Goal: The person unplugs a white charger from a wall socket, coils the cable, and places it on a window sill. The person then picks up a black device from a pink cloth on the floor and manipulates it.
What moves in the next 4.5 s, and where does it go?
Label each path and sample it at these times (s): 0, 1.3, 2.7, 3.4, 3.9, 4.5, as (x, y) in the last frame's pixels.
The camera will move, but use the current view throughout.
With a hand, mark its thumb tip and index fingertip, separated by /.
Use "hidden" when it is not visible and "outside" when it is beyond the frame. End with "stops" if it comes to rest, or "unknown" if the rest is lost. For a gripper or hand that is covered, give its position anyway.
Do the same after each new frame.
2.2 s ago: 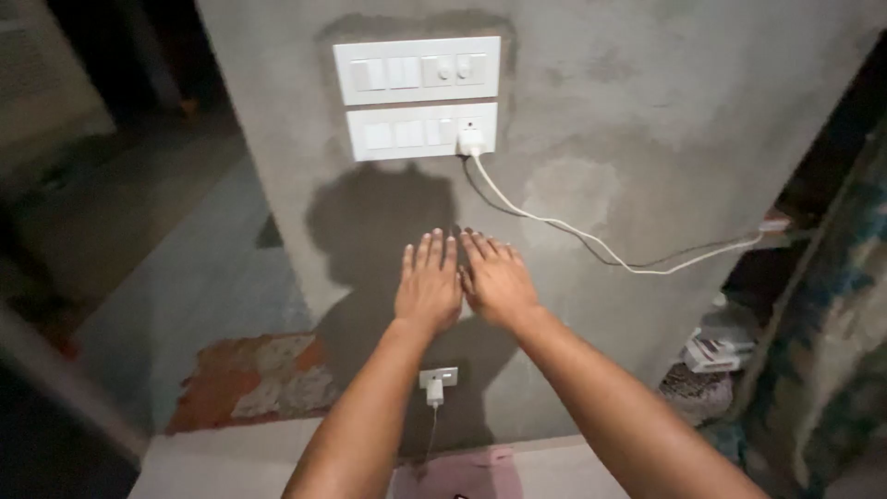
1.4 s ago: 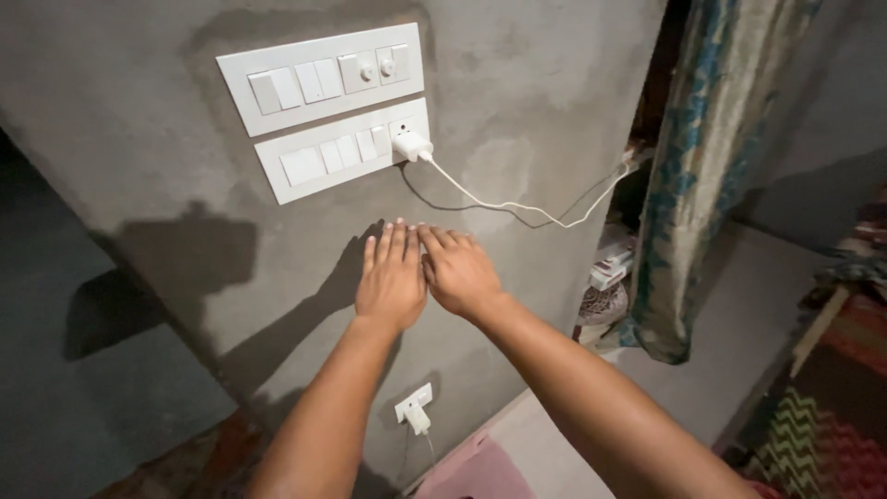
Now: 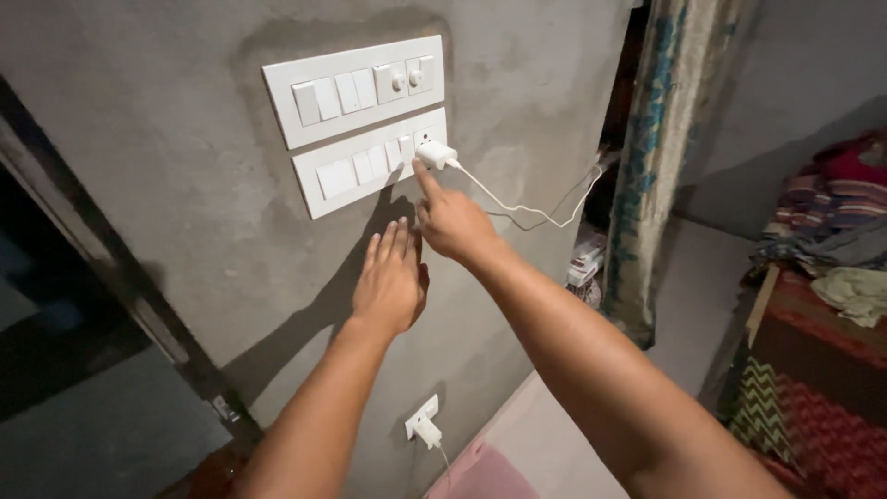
white charger adapter: (435, 152) (435, 152) (364, 140) (376, 143) (379, 136) (419, 142)
white charging cable: (529, 209) (529, 209) (529, 209) (529, 209) (529, 209) (551, 227)
left hand: (420, 266)/(410, 227) (430, 262)/(420, 223) (383, 221)/(369, 177) (386, 228)/(371, 184) (389, 227)/(374, 183) (428, 219)/(418, 176)
right hand: (421, 206)/(419, 159) (435, 235)/(425, 191) (382, 160)/(386, 129) (390, 157)/(399, 144) (393, 152)/(399, 130) (430, 164)/(437, 134)

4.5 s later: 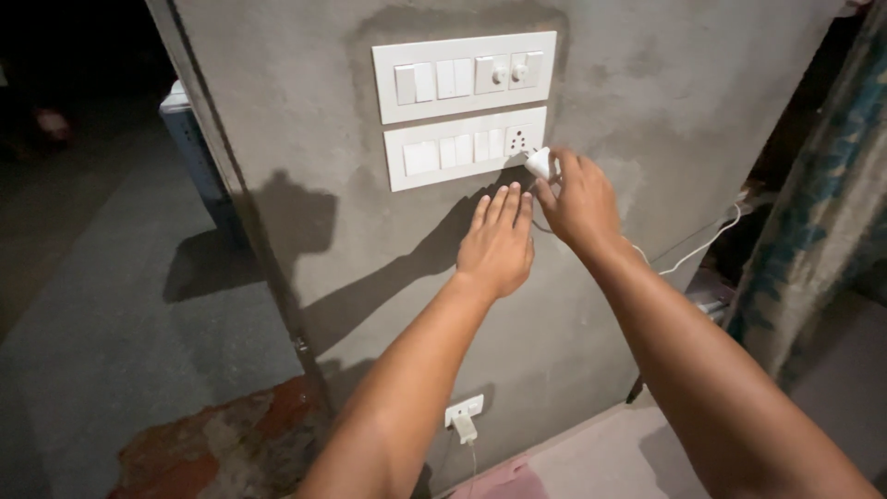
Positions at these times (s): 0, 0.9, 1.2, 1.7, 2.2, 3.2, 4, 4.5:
white charger adapter: (539, 162) (555, 186) (566, 197) (593, 212) (661, 247) (797, 291) outside outside
white charging cable: (668, 272) (627, 311) (560, 321) (586, 311) (707, 338) (821, 454) outside outside
left hand: (527, 239)/(525, 193) (554, 254)/(546, 209) (569, 259)/(561, 217) (594, 267)/(585, 236) (669, 255)/(655, 240) (811, 297)/(798, 299) outside outside
right hand: (539, 183)/(553, 152) (562, 209)/(567, 174) (567, 215)/(577, 188) (587, 229)/(603, 202) (663, 271)/(680, 233) (812, 319)/(804, 332) outside outside

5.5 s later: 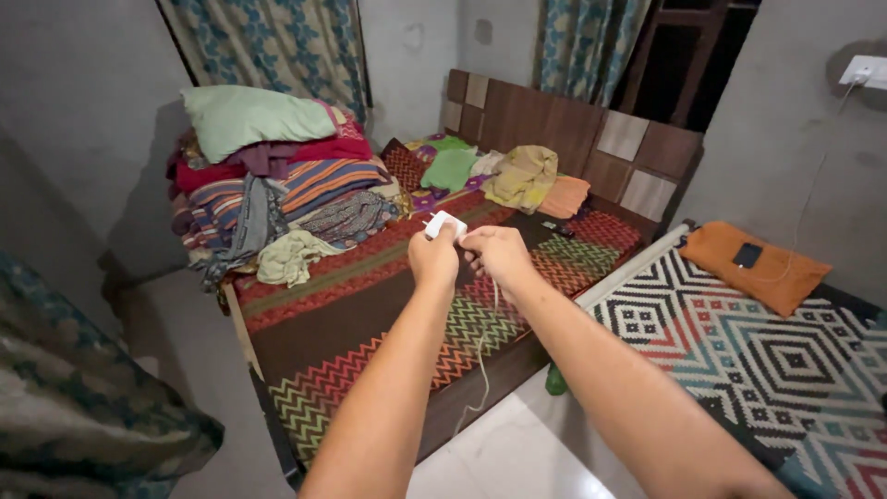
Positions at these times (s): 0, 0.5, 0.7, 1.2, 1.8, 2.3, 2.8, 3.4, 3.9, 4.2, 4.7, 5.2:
white charger adapter: (445, 226) (443, 217) (443, 205) (435, 195) (456, 165) (461, 162) (465, 165) (463, 165) (461, 163) (459, 171) (444, 172) (436, 189)
white charging cable: (482, 347) (485, 325) (491, 303) (489, 265) (479, 264) (471, 244) (485, 262) (480, 263) (477, 258) (481, 261) (486, 267) (470, 263)
left hand: (447, 222)/(449, 232) (445, 213)/(447, 222) (446, 202)/(445, 210) (437, 188)/(441, 198) (456, 165)/(459, 166) (460, 159)/(466, 167) (465, 162)/(471, 170) (463, 161)/(469, 170) (458, 161)/(465, 169) (454, 165)/(465, 176) (438, 172)/(449, 175) (434, 187)/(440, 191)
right hand: (464, 239)/(462, 247) (461, 227)/(457, 232) (461, 214)/(460, 220) (453, 200)/(451, 206) (462, 184)/(460, 187) (466, 179)/(461, 183) (469, 184)/(469, 189) (467, 182)/(466, 190) (468, 180)/(464, 187) (466, 187)/(461, 192) (466, 189)/(464, 196) (471, 204)/(468, 207)

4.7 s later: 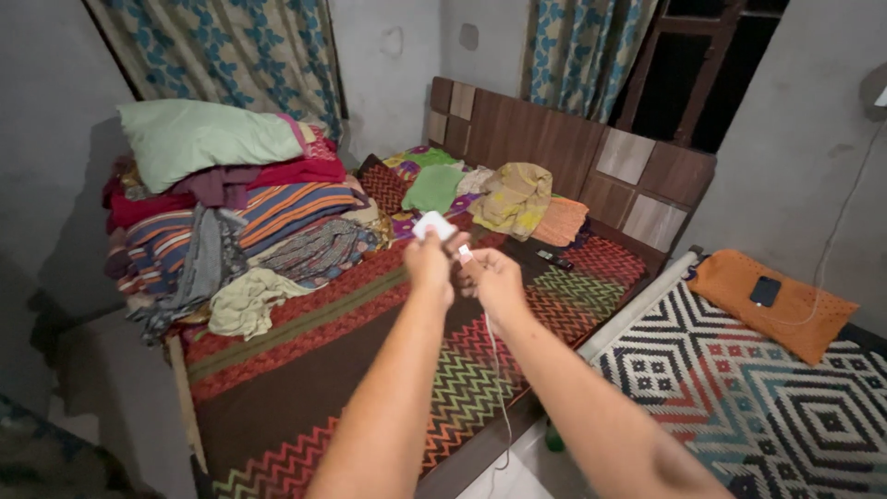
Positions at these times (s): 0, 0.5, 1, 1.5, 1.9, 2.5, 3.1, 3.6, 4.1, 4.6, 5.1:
white charger adapter: (434, 226) (423, 243) (427, 275) (398, 301) (382, 320) (362, 371) (367, 395) (365, 358) (365, 358) hidden hidden
white charging cable: (495, 353) (473, 347) (487, 369) (451, 380) (392, 375) (372, 404) (374, 420) (372, 405) (408, 371) (441, 351) (487, 358)
left hand: (428, 229)/(440, 231) (422, 244)/(428, 247) (427, 280)/(422, 279) (398, 307)/(392, 306) (381, 325)/(374, 326) (360, 378)/(352, 377) (358, 420)/(354, 419) (366, 371)/(372, 367) (403, 305)/(408, 293) (416, 261)/(415, 253) (473, 277)/(483, 293)
right hand: (465, 255)/(462, 261) (472, 272)/(467, 273) (475, 294)/(470, 295) (433, 311)/(430, 314) (395, 323)/(395, 323) (375, 362)/(377, 361) (378, 389)/(379, 392) (380, 366)/(380, 365) (406, 305)/(411, 305) (438, 280)/(439, 277) (483, 264)/(481, 257)

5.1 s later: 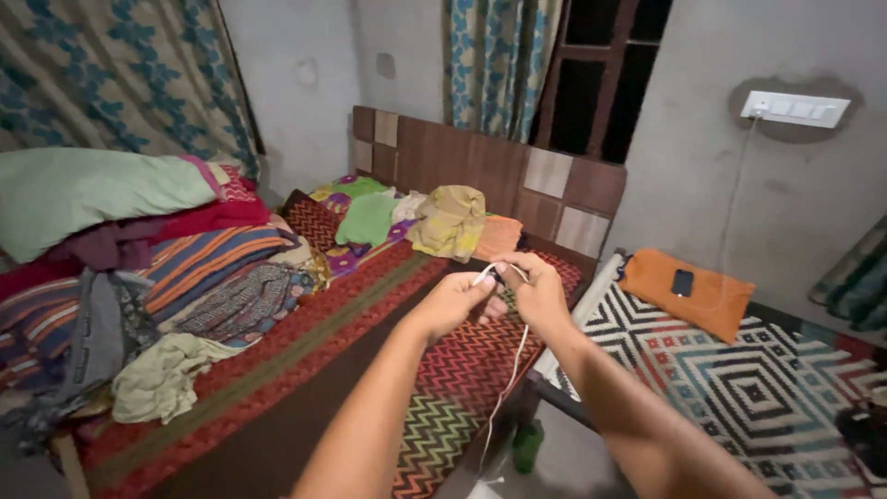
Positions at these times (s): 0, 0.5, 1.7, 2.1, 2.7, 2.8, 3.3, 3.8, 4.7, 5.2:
white charging cable: (517, 358) (517, 355) (480, 277) (493, 280) (478, 251) (474, 260) (507, 267) (476, 243) (474, 251) (495, 281)
left hand: (493, 280)/(503, 295) (492, 218)/(517, 217) (471, 233)/(487, 236) (491, 252)/(508, 272) (464, 208)/(484, 205) (465, 213)/(482, 212) (502, 244)/(523, 260) (479, 224)/(495, 225) (461, 232)/(479, 231) (499, 275)/(508, 289)
right hand: (500, 267)/(495, 261) (503, 273)/(491, 261) (492, 286)/(489, 281) (511, 259)/(525, 252) (492, 283)/(483, 278) (496, 290)/(491, 286) (531, 236)/(530, 228) (504, 289)/(503, 287) (498, 296)/(485, 279) (516, 269)/(516, 263)

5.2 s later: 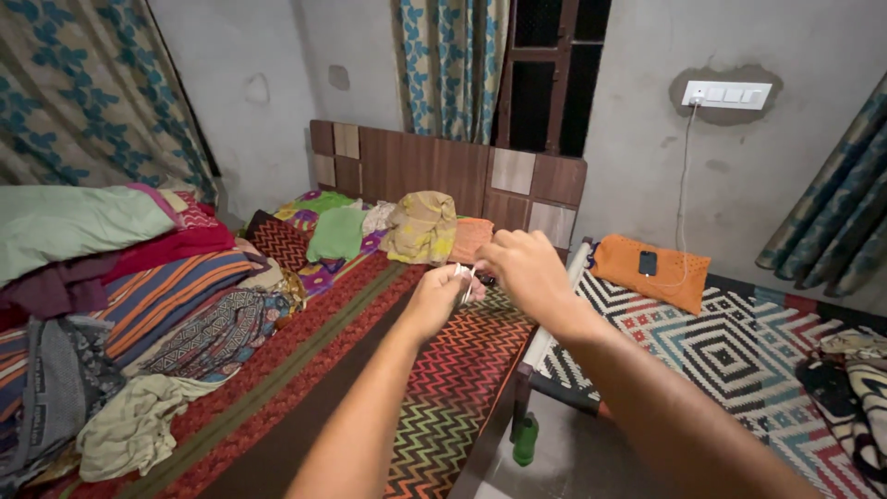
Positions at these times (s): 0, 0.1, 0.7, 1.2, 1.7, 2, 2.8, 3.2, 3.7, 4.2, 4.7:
white charging cable: (464, 281) (465, 284) (438, 255) (468, 272) (458, 264) (460, 255) (464, 252) (473, 251) (474, 252) (468, 260) (465, 265)
left hand: (468, 275)/(478, 288) (466, 269)/(478, 283) (439, 248)/(451, 244) (463, 258)/(480, 261) (446, 248)/(464, 248) (458, 246)/(473, 245) (456, 237)/(467, 246) (457, 239)/(481, 235) (476, 258)/(486, 248) (466, 257)/(479, 263) (455, 254)/(471, 254)
right hand: (483, 267)/(483, 262) (484, 263)/(482, 257) (462, 296)/(459, 283) (489, 256)/(485, 249) (474, 267)/(475, 257) (476, 261)/(478, 253) (480, 254)/(488, 250) (487, 253)/(490, 252) (486, 259)/(500, 244) (488, 250)/(490, 230) (484, 251)/(463, 247)

